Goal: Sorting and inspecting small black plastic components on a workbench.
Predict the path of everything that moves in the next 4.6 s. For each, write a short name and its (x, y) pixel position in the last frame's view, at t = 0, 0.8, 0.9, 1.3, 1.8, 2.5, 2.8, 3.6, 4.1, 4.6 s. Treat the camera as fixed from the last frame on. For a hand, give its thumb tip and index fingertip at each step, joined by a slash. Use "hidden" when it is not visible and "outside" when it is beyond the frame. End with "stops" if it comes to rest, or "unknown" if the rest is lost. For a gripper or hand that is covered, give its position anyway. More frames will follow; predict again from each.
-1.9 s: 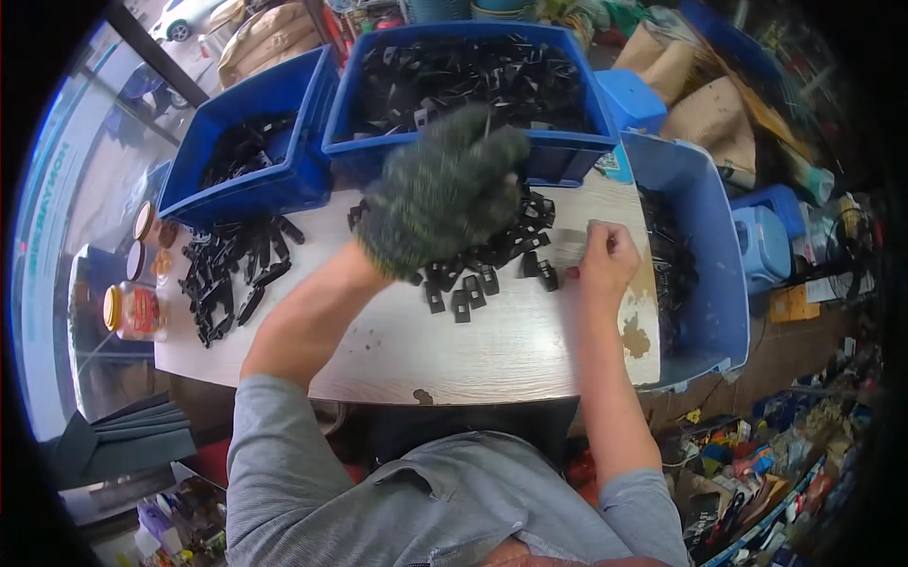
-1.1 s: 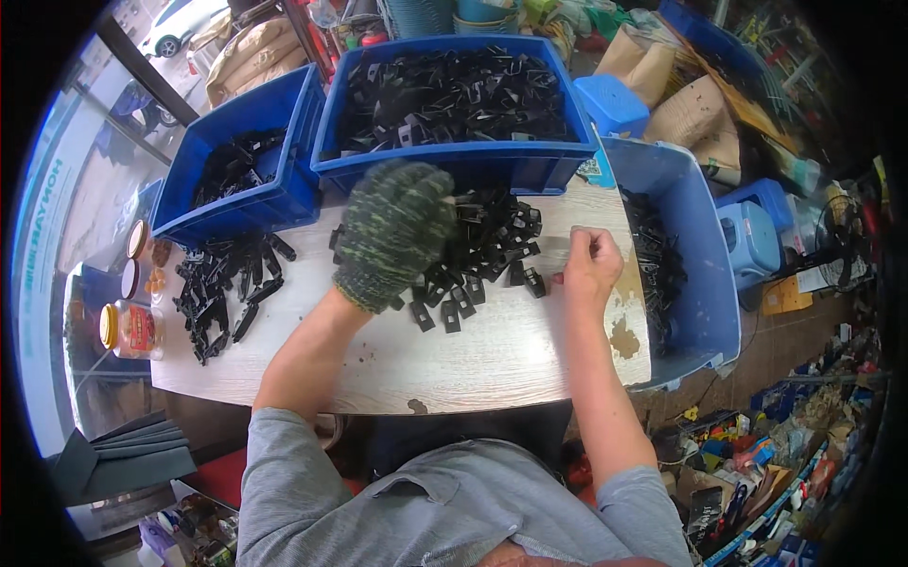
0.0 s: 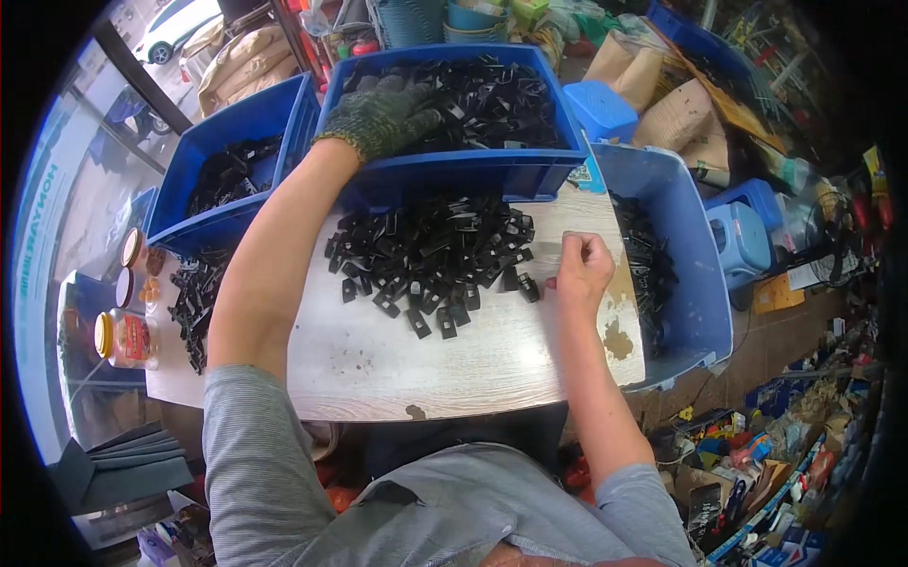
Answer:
handful of black clips: hidden hidden hidden hidden (463, 113) (455, 113) (454, 103) (428, 251) hidden hidden
left hand: (435, 115)/(425, 82) (534, 131)/(529, 98) (517, 121)/(509, 88) (505, 129)/(493, 89) (502, 124)/(495, 89) (476, 107)/(471, 104) (476, 88)/(467, 89) (464, 224)/(471, 204) (419, 212)/(418, 195) (366, 229)/(361, 212)

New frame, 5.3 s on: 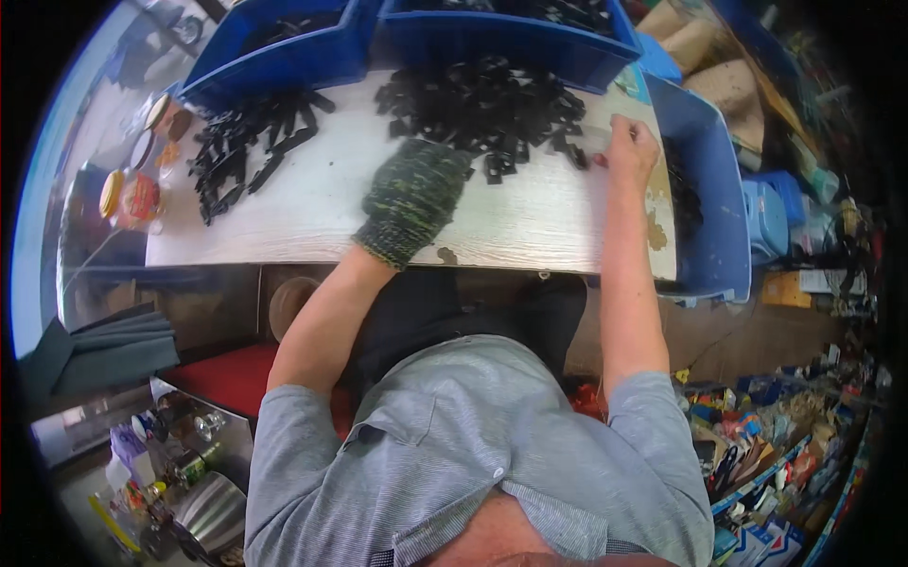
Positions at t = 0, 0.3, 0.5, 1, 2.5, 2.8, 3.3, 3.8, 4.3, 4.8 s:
long black plastic lever: (265, 172) (265, 172) (265, 172) (265, 172) (279, 166) (300, 172) (473, 203) (498, 195) (469, 206) (477, 200)
small black square clip: hidden hidden (445, 135) (449, 145) (486, 180) (490, 182) (489, 187) (504, 185) (510, 192) (489, 188)
left hand: (455, 176)/(461, 159) (461, 176)/(468, 158) (449, 158)/(453, 142) (450, 157)/(450, 141) (282, 170)/(276, 169) (308, 176)/(301, 167) (464, 206)/(468, 190) (482, 191)/(484, 174) (455, 222)/(458, 192) (462, 188)/(467, 180)
right hand: (615, 115)/(611, 125) (620, 117)/(616, 128) (624, 118)/(621, 126) (596, 125)/(584, 129) (490, 167)/(489, 190) (491, 167)/(490, 190) (493, 170)/(495, 193) (505, 170)/(506, 197) (516, 183)/(511, 207) (497, 174)/(497, 198)

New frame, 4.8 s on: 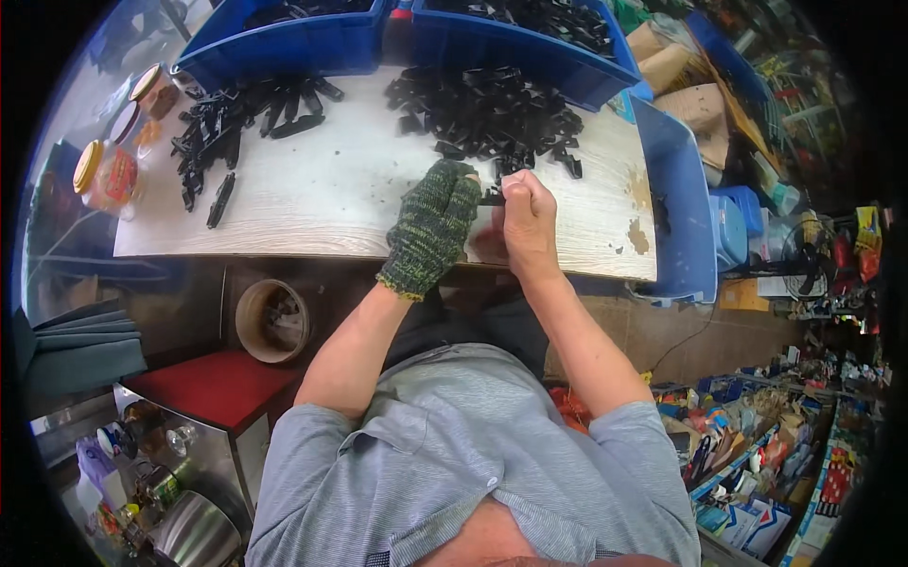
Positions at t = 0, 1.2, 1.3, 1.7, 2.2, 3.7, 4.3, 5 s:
long black plastic lever: (297, 126) hidden hidden (310, 118) (336, 121) (326, 128) (371, 134) (497, 194)
small black square clip: (573, 167) (573, 167) (573, 167) (567, 162) (593, 180) (488, 196) (522, 191) (517, 191)
left hand: (470, 188)/(473, 181) (334, 126)/(314, 111) (330, 130)/(314, 114) (319, 138)/(314, 123) (334, 138)/(336, 120) (417, 151)/(401, 135) (367, 151)/(363, 144) (488, 192)/(486, 167)
right hand: (508, 177)/(502, 200) (675, 173)/(660, 181) (668, 174)/(657, 185) (572, 168)/(587, 178) (596, 171)/(593, 183) (504, 174)/(494, 193) (525, 170)/(510, 191) (521, 177)/(507, 193)

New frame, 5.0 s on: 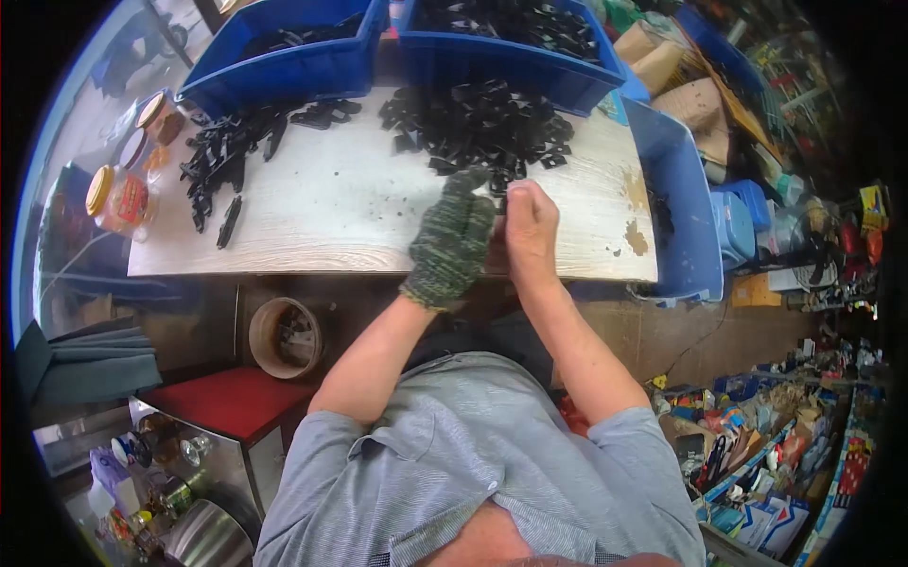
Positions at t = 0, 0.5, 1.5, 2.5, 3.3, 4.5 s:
long black plastic lever: (228, 221) (228, 221) (228, 221) (228, 221) (355, 200) (365, 181)
left hand: (484, 204)/(481, 179) (488, 203)/(486, 176) (507, 210)/(504, 185) (466, 213)/(459, 191) (355, 197)/(357, 184) (479, 218)/(469, 206)
right hand: (516, 186)/(503, 203) (521, 184)/(509, 202) (525, 188)/(522, 207) (536, 190)/(524, 220) (534, 180)/(539, 191) (484, 190)/(483, 207)

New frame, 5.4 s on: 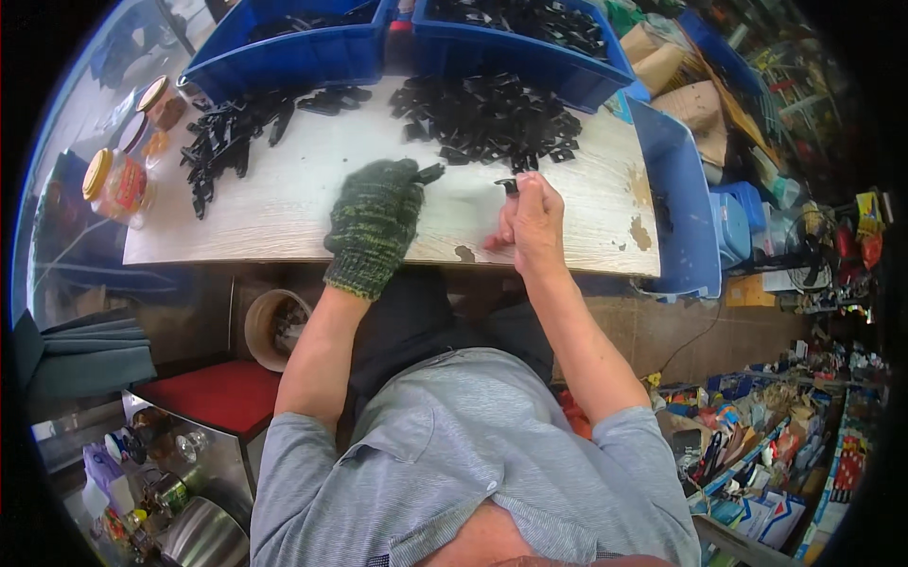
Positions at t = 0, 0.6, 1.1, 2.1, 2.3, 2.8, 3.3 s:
long black plastic lever: (421, 177) (493, 202) (524, 199) hidden hidden hidden hidden
small black square clip: (508, 186) (507, 192) (527, 194) hidden hidden hidden hidden
left hand: (415, 181)/(413, 168) (475, 196)/(475, 186) (509, 197)/(503, 172) (336, 153)/(332, 132) (353, 157)/(346, 135) (463, 190)/(460, 172) (467, 185)/(466, 163)
right hand: (523, 173)/(510, 194) (527, 182)/(515, 205) (536, 185)/(528, 205) (549, 163)/(554, 168) (530, 164)/(542, 169) (534, 158)/(538, 166) (535, 168)/(533, 177)

